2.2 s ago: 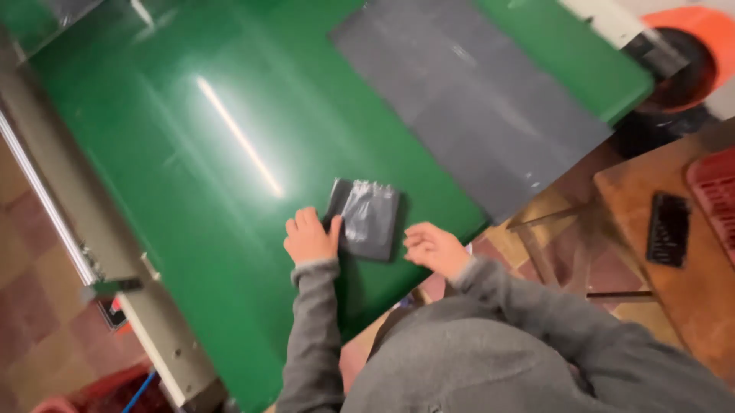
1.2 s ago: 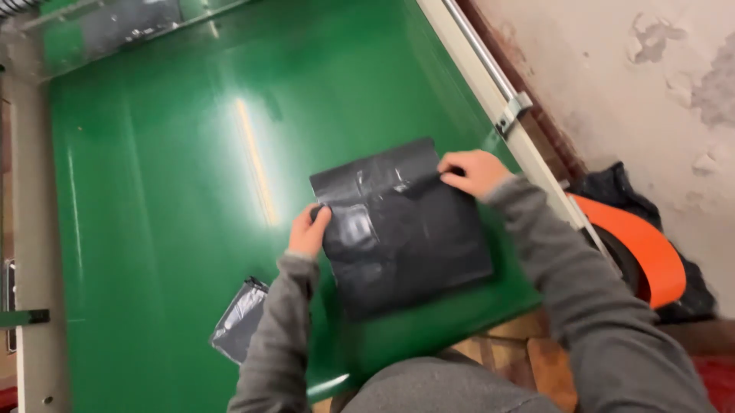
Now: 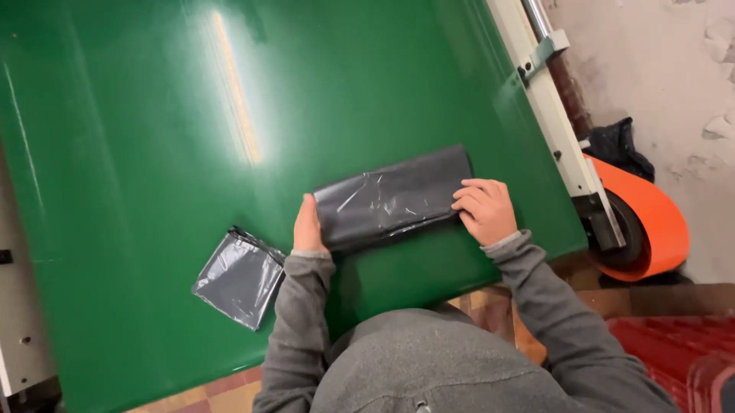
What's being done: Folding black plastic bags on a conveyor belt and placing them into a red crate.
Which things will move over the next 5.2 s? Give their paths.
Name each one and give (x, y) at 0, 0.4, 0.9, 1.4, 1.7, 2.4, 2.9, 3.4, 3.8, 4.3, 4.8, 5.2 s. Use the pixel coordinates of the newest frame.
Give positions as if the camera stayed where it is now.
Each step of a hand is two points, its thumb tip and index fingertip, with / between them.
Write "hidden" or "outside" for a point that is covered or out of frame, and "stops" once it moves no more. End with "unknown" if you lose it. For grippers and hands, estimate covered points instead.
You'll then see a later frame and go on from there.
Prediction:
black plastic bag: (393, 200) (401, 198) (435, 210) (442, 218) (278, 259) (261, 268) (360, 323) outside outside hidden hidden hidden
left hand: (306, 196)/(322, 189) (360, 257)/(359, 253) (403, 191)/(396, 200) (411, 228)/(400, 221) (226, 268)/(216, 259) (240, 259)/(209, 238) (349, 315)/(364, 292) (520, 386)/(546, 376) (464, 375)/(472, 359) (355, 393)/(349, 373) outside/(207, 401) outside/(193, 408)
right hand: (461, 210)/(459, 207) (409, 252)/(395, 230) (458, 230)/(449, 218) (465, 224)/(470, 210) (306, 270)/(313, 245) (268, 277)/(285, 247) (390, 380)/(406, 336) outside outside (491, 383)/(502, 359) (256, 395)/(237, 371) (249, 399)/(228, 376)

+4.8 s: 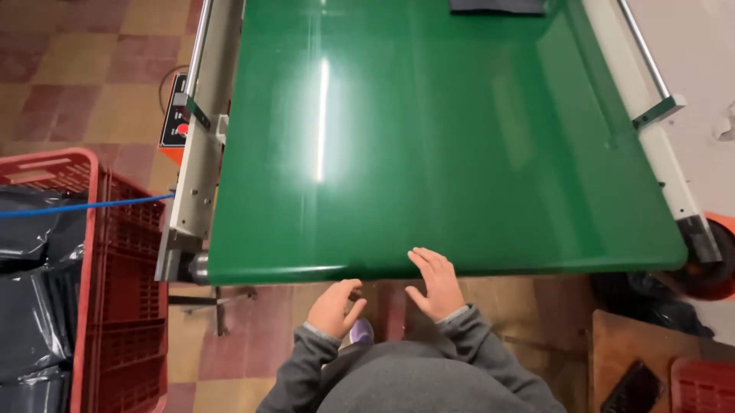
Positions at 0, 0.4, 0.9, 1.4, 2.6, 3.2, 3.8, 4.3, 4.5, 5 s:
black plastic bag: hidden (337, 52) (337, 52) (346, 143) (380, 164) (384, 148) (378, 174) (374, 190) (383, 189) (394, 198)
left hand: (363, 303)/(358, 285) (364, 292)/(362, 277) (373, 250)/(363, 225) (377, 241)/(373, 211) (324, 121)/(319, 120) (361, 150)/(365, 150) (336, 171)/(324, 148) (327, 236)/(328, 199) (332, 241)/(331, 234) (372, 182)/(359, 183)
right hand: (409, 290)/(412, 255) (400, 292)/(403, 257) (394, 292)/(398, 254) (389, 234)/(390, 202) (423, 125)/(425, 120) (414, 125)/(414, 115) (402, 202)/(407, 179) (407, 188)/(425, 160) (352, 245)/(347, 215) (408, 213)/(402, 215)

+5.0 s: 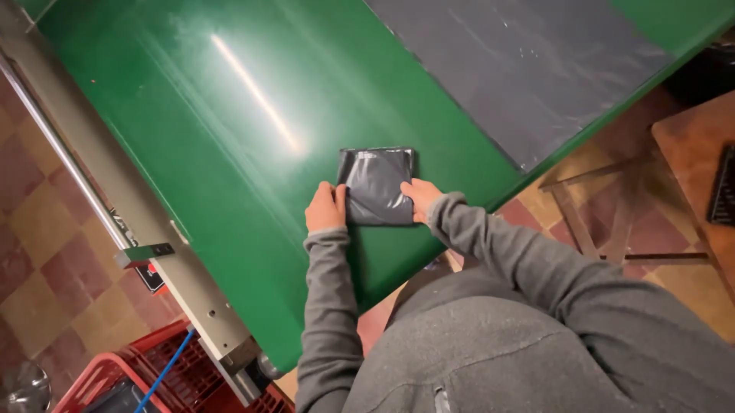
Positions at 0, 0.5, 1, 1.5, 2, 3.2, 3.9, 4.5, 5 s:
black plastic bag: (517, 63) (503, 29) (480, 38) (458, 54) (457, 49) (529, 70) (557, 34) (393, 141) (398, 165)
left hand: (346, 188)/(336, 195) (510, 211)/(510, 154) (536, 154)/(529, 148) (372, 30)/(370, 30) (480, 14)/outside (518, 67)/(519, 75) (534, 51)/(523, 46) (365, 203)/(347, 197) (362, 174)/(340, 173)
right hand: (401, 184)/(397, 186) (547, 171)/(539, 122) (642, 92)/(620, 74) outside outside (546, 109)/(532, 102) (578, 47)/(570, 36) (413, 158)/(388, 150) (413, 174)/(415, 146)

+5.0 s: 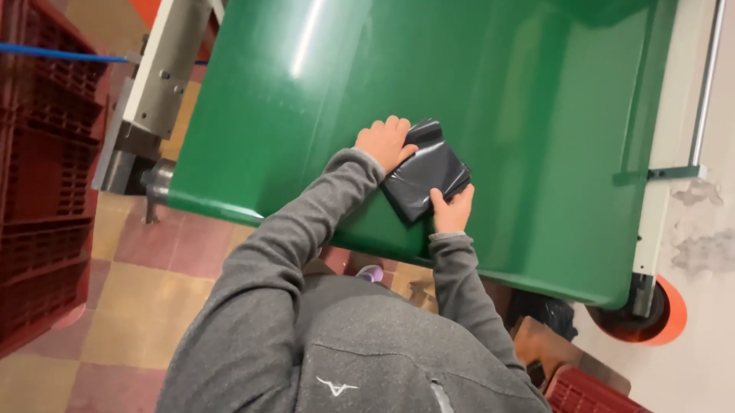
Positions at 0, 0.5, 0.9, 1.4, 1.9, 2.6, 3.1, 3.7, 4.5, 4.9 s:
black plastic bag: (424, 172) (443, 205) (539, 373) outside outside hidden hidden hidden hidden hidden
black plastic bag: hidden hidden hidden hidden hidden (410, 104) (385, 62) (407, 111) (417, 82) (420, 93)
left hand: (415, 149)/(402, 128) (451, 203)/(464, 188) (598, 403)/(630, 401) unknown
right hand: (433, 190)/(454, 177) (461, 220)/(520, 184) outside outside outside (430, 277)/(446, 249) (397, 197)/(400, 170) (439, 229)/(432, 214) (449, 48)/(461, 28) (463, 75)/(468, 65)

